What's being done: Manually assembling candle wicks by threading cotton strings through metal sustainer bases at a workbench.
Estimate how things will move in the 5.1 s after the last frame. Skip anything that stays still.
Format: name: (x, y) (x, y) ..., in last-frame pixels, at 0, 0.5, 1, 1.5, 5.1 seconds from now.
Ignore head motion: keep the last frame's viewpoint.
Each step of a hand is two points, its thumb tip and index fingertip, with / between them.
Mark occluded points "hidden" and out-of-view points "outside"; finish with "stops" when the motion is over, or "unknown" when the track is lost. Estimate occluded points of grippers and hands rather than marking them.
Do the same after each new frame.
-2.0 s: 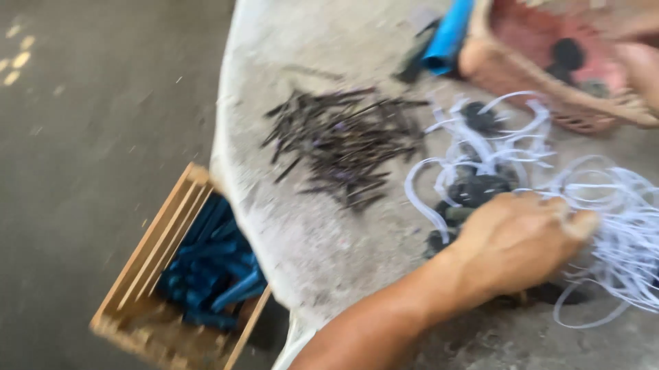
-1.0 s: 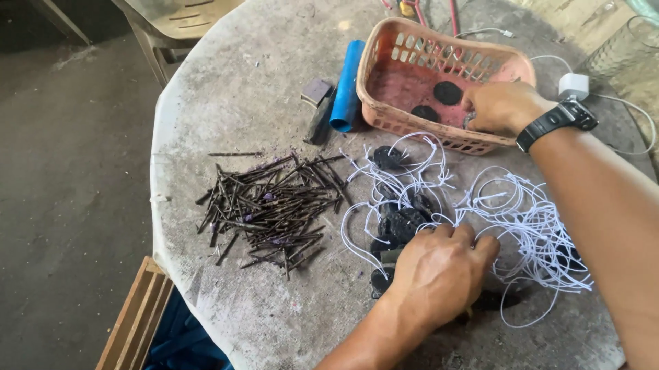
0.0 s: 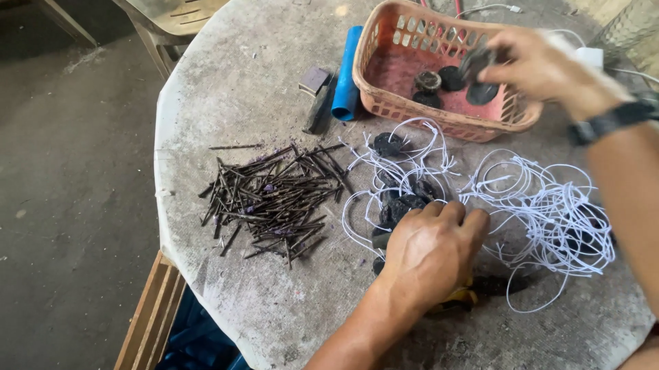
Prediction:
black rubber disc with worn gray face: (476, 64) (510, 179) (490, 190) (488, 199) (523, 225)
black rubber disc: (482, 90) (541, 223) (535, 226) (528, 228) (500, 338)
left hand: (471, 231)/(467, 227) (469, 215)/(485, 188) (477, 211)/(470, 215) (480, 213)/(463, 218) (510, 233)/(505, 237)
right hand: (485, 79)/(482, 64) (517, 193)/(504, 172) (501, 209)/(515, 193) (496, 212)/(511, 202) outside

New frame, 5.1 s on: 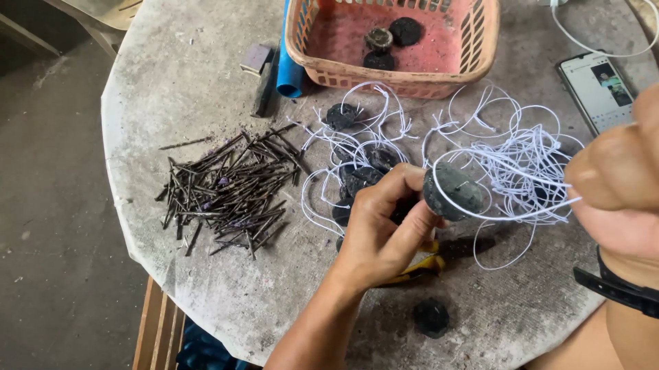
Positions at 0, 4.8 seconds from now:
black rubber disc with worn gray face: (453, 192) (542, 173)
white string loop: (489, 217) (548, 183)
left hand: (438, 204)/(439, 207) (308, 166)/(305, 167)
right hand: (656, 170)/outside (533, 199)/(538, 179)

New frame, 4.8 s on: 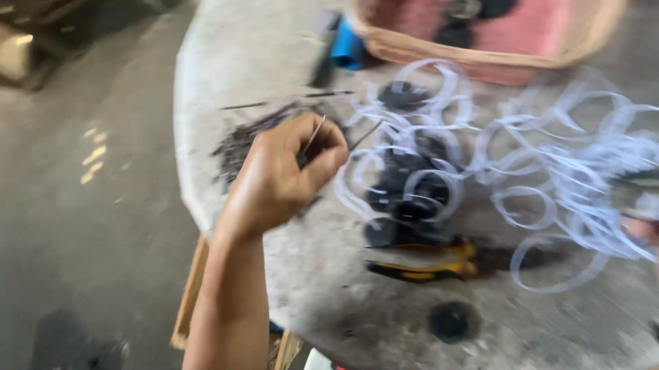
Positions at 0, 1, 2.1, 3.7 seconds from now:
black rubber disc with worn gray face: (638, 195) (589, 183) (571, 205) (419, 170)
white string loop: (645, 209) (645, 161) (624, 186) (455, 181)
dark metal nail: (364, 137) (564, 200) hidden (416, 167)
thin metal threading needle: (313, 135) (527, 207) (517, 206) (364, 141)
left hand: (343, 153)/(340, 152) (535, 208)/(527, 204) (548, 215)/(536, 193) (398, 147)/(373, 142)
right hand: (617, 224)/(631, 201) (608, 202)/(605, 162) (600, 206)/(580, 187) outside

